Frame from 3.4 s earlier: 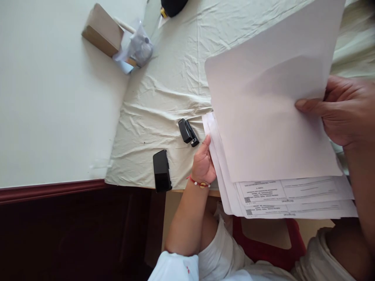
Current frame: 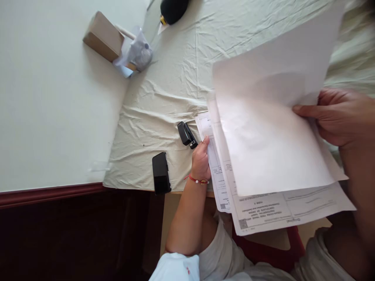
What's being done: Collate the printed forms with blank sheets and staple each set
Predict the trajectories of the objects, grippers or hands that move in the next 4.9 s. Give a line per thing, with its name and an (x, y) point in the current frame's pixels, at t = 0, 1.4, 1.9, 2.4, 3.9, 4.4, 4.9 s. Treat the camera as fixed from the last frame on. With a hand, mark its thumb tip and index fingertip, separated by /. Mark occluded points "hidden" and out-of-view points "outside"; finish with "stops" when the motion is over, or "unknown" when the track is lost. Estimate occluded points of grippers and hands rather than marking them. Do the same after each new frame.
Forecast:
stack of printed forms and blank sheets: (274, 137) (260, 135) (251, 146) (254, 145) (279, 136) (275, 150) (278, 138)
bunch of keys: hidden hidden (233, 82) (233, 82) (132, 117) (130, 138) (128, 158)
left hand: (208, 136)/(217, 133) (208, 134)/(216, 130) (205, 129)/(222, 125) (215, 132)/(214, 129) (133, 121)/(130, 120) unknown
right hand: (284, 111)/(282, 102) (283, 112)/(280, 107) (267, 127)/(261, 125) (269, 127)/(271, 115) (304, 114)/(292, 110) (291, 121)/(277, 114) (298, 115)/(285, 111)

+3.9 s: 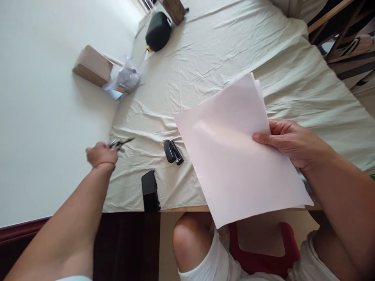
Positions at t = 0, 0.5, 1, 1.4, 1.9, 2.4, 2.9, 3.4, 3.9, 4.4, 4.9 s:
stack of printed forms and blank sheets: (240, 152) (240, 163) (241, 153) (235, 144) (234, 146) (235, 143) (233, 157) (240, 140) (235, 141) (232, 143) (235, 136)
bunch of keys: (118, 144) (117, 164) (116, 182) stops
right hand: (252, 136)/(248, 131) (246, 140)/(240, 132) (250, 136)/(245, 131) (250, 132)/(247, 125) (254, 126)/(252, 126) (258, 124)/(256, 123) unknown

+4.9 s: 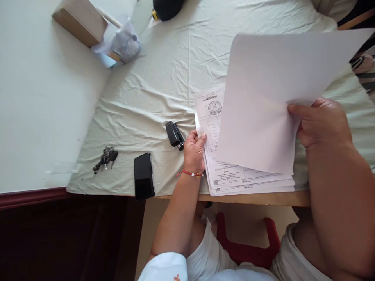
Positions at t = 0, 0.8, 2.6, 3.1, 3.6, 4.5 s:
stack of printed forms and blank sheets: (255, 125) (247, 133) (243, 141) (243, 142) (221, 140) (154, 107)
left hand: (209, 132)/(203, 131) (211, 133)/(203, 132) (208, 133)/(205, 132) (208, 133)/(207, 133) (182, 147)/(174, 142) unknown
right hand: (287, 109)/(291, 99) (266, 115)/(264, 115) unknown

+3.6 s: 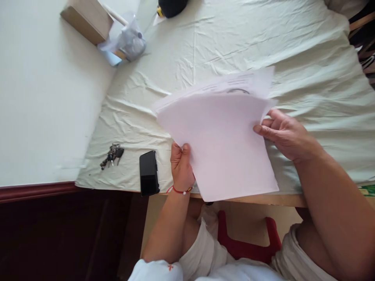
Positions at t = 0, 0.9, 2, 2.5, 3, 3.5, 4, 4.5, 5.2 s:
stack of printed forms and blank sheets: (226, 140) (163, 108) (197, 172) (193, 175) (197, 179) stops
right hand: (253, 128)/(251, 112) (208, 145)/(208, 141) (204, 169)/(206, 167) (189, 135)/(191, 129) (164, 151)/(164, 152) (167, 151)/(166, 155) (165, 151)/(166, 155) (166, 153)/(172, 157) (166, 153)/(172, 158)

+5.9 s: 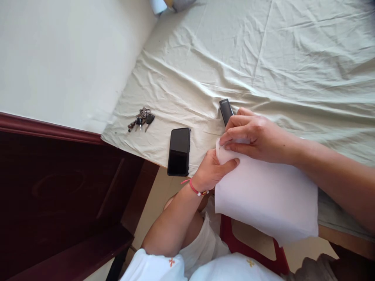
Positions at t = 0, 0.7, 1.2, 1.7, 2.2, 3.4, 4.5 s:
stack of printed forms and blank sheets: (268, 190) (268, 189) (270, 189) (269, 190) (270, 188) (246, 160) (276, 185)
left hand: (241, 158)/(239, 156) (244, 160)/(241, 159) (244, 159)/(242, 160) (245, 160)/(240, 160) (244, 160)/(240, 162) (199, 132)/(200, 131) (216, 130)/(219, 128)
right hand: (227, 144)/(223, 148) (228, 138)/(226, 144) (227, 138)/(225, 143) (228, 142)/(224, 145) (230, 140)/(227, 144) (261, 133)/(252, 115) (279, 154)/(288, 170)

